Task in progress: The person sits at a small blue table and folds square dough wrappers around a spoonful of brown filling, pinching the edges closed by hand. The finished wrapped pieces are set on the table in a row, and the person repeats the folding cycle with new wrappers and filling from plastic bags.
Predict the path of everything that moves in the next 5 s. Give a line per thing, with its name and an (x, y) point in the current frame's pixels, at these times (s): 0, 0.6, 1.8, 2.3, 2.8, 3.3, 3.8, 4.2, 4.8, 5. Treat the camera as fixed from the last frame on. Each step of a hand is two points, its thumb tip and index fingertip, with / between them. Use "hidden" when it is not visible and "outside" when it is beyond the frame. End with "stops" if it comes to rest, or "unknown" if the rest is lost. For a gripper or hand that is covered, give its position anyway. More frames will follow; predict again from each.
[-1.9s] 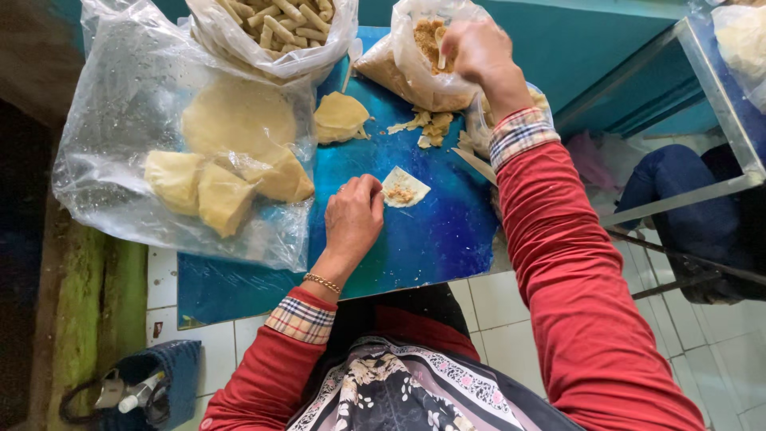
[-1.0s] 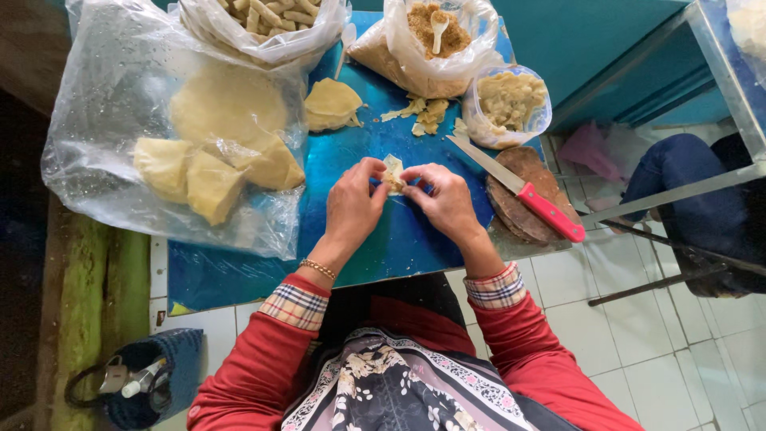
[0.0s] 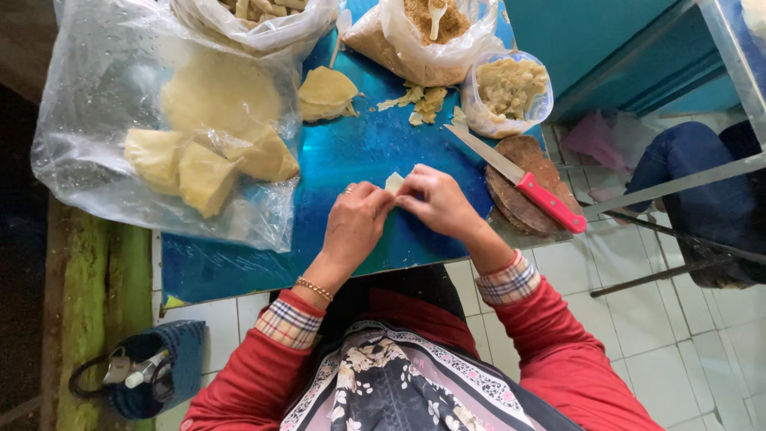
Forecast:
thin dough wrapper: (394, 187) (394, 188) (396, 194) (394, 186) (393, 161) hidden hidden hidden hidden hidden
thin dough wrapper: hidden hidden hidden hidden hidden hidden hidden hidden (416, 162) (374, 176)
thin dough wrapper: hidden hidden hidden hidden hidden hidden (345, 63) (382, 111) (344, 205) (344, 205)
left hand: (393, 203)/(388, 202) (390, 203)/(388, 201) (391, 200)/(383, 199) (387, 191)/(392, 173) (355, 204)/(365, 184) (361, 204)/(368, 187) (365, 200)/(372, 188) (359, 188)/(360, 174) (335, 208)/(340, 198) (332, 207)/(342, 196)
right hand: (399, 201)/(402, 197) (395, 203)/(398, 197) (401, 206)/(405, 202) (395, 216)/(401, 187) (398, 164)/(395, 155) outside (355, 64)/(356, 63) (396, 113)/(396, 104) (420, 149)/(424, 145) (375, 198)/(383, 178)

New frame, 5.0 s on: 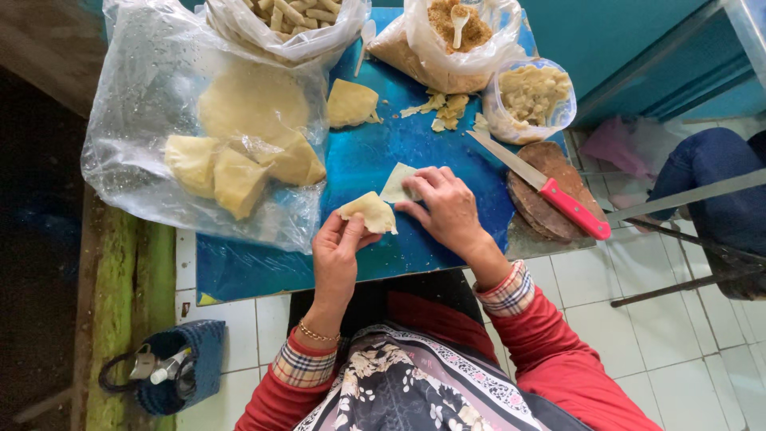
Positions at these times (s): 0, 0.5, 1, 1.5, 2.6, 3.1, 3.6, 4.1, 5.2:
thin dough wrapper with holes: hidden hidden (394, 211) (452, 189) (420, 200) stops
thin dough wrapper: (370, 213) (382, 210) (381, 218) (369, 221) (424, 228) (424, 214) (418, 218) stops
left hand: (358, 215)/(368, 205) (371, 225)/(384, 212) (356, 222)/(368, 215) (345, 229)/(358, 219) (404, 241)/(398, 226) (408, 241)/(404, 231) (413, 239)/(409, 230) (413, 240)/(409, 230) (412, 249)/(412, 235)
right hand: (401, 206)/(409, 186) (388, 223)/(390, 211) (408, 211)/(405, 205) (465, 183)/(463, 178) (430, 233)/(429, 216) (433, 210)/(433, 197) (527, 134)/(530, 125) (446, 219)/(413, 197) (446, 185)/(407, 170)

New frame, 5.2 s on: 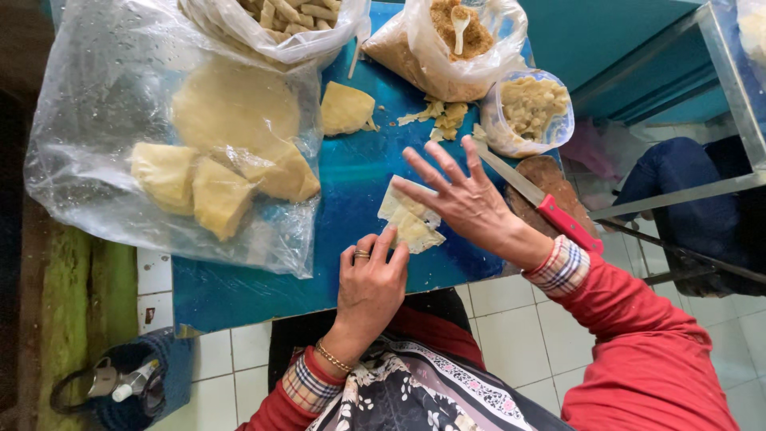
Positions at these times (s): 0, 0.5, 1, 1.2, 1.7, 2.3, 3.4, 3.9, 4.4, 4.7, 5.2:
white plastic spoon: (460, 25) (460, 25) (460, 25) (460, 25) (460, 25) (461, 11) (451, 189) (424, 235) (439, 208) (506, 35) (469, 51)
left hand: (401, 260)/(402, 246) (400, 261)/(402, 247) (400, 255)/(400, 244) (399, 254)/(399, 242) (401, 257)/(399, 245) (398, 261)/(398, 245) (380, 251)/(380, 243) (388, 253)/(398, 230) (367, 259)/(367, 246) (379, 260)/(371, 246) (385, 257)/(372, 244)
right hand: (435, 194)/(396, 178) (436, 223)/(401, 210) (439, 187)/(405, 169) (425, 180)/(391, 164) (493, 184)/(503, 164) (479, 19)/(480, 15) (488, 187)/(476, 200) (450, 239)/(446, 231) (481, 207)/(472, 212) (548, 48)/(537, 49) (440, 223)/(443, 220)

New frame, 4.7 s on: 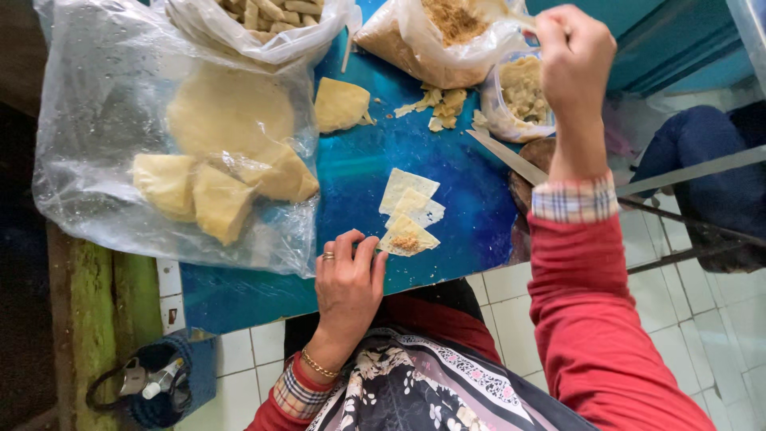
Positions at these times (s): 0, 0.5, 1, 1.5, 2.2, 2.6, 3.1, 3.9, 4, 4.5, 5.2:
white plastic spoon: (503, 12) (462, 35) stops
thin dough wrapper: (407, 238) (407, 238) (409, 241) (409, 240) (407, 233) (407, 249) (405, 252) (407, 256) (405, 258) (405, 256) (396, 256)
left hand: (384, 254)/(374, 241) (389, 251)/(375, 239) (381, 245)/(372, 239) (383, 247)/(374, 243) (392, 258)/(390, 241) (395, 276)/(391, 263) (398, 266)/(389, 269) (397, 265)/(391, 268) (392, 266)/(391, 261) (395, 266)/(393, 262) (392, 254)/(388, 244)
right hand: (548, 23)/(537, 25) (444, 214)/(447, 210) (425, 236)/(433, 228) (415, 245)/(422, 236) (407, 267)/(406, 243) (406, 269)/(402, 259) (412, 271)/(409, 263) (407, 272)/(409, 263) (405, 267)/(407, 260) (406, 268)/(407, 260) (402, 265)/(401, 245)

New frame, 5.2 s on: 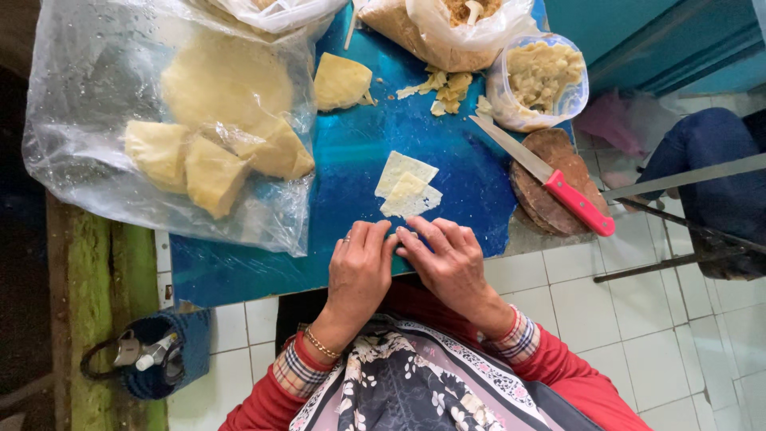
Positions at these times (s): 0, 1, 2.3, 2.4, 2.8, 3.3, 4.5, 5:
white plastic spoon: (474, 12) (482, 19) (436, 155) (424, 187) (422, 187) (440, 169) outside outside
small dough scrap: (483, 108) (483, 108) (483, 108) (483, 108) (483, 108) (483, 108) (486, 112) (447, 175)
left hand: (391, 239)/(388, 228) (397, 238)/(392, 240) (395, 223)/(396, 202) (396, 217)/(401, 191) (402, 215)/(408, 193) (401, 219)/(403, 200) (397, 218)/(394, 206) (432, 202)/(425, 180)
right hand: (400, 250)/(400, 230) outside (454, 152)/(452, 148) (438, 179)/(436, 173) (433, 181)/(433, 175) (458, 164)/(455, 160) (489, 98)/(491, 95) (459, 169)/(455, 162)

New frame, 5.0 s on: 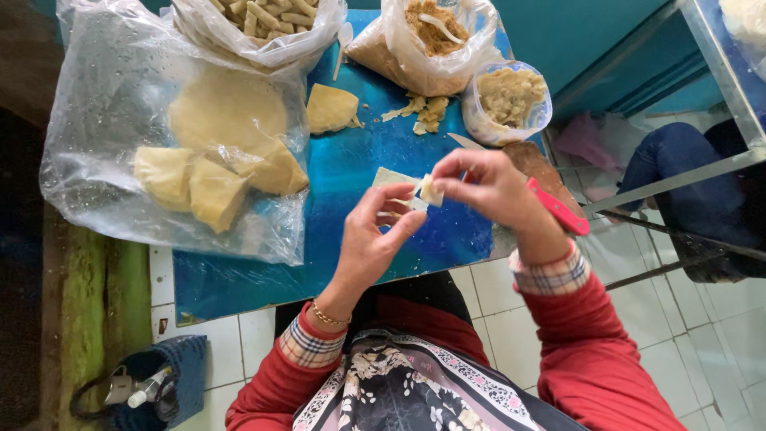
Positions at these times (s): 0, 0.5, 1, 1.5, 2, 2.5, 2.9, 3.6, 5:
small dough scrap: (430, 190) (410, 226) (423, 246) (446, 155) (439, 162) (445, 165) stops
torn dough patch: hidden hidden hidden (406, 245) (393, 223) (407, 215) (403, 214) hidden hidden
left hand: (417, 216)/(409, 196) (413, 240)/(408, 233) (407, 260)/(414, 250) (397, 237)/(401, 236) (383, 227)/(385, 221) (403, 215)/(402, 203) (391, 210)/(392, 202) (398, 227)/(408, 214) (390, 225)/(385, 218)
right hand: (441, 185)/(437, 179) (425, 229)/(415, 213) (438, 232)/(435, 226) (457, 158)/(450, 144) (440, 179)/(437, 166) (418, 220)/(417, 215) (414, 215)/(419, 214) (414, 214)/(423, 217) (404, 230)/(400, 221)

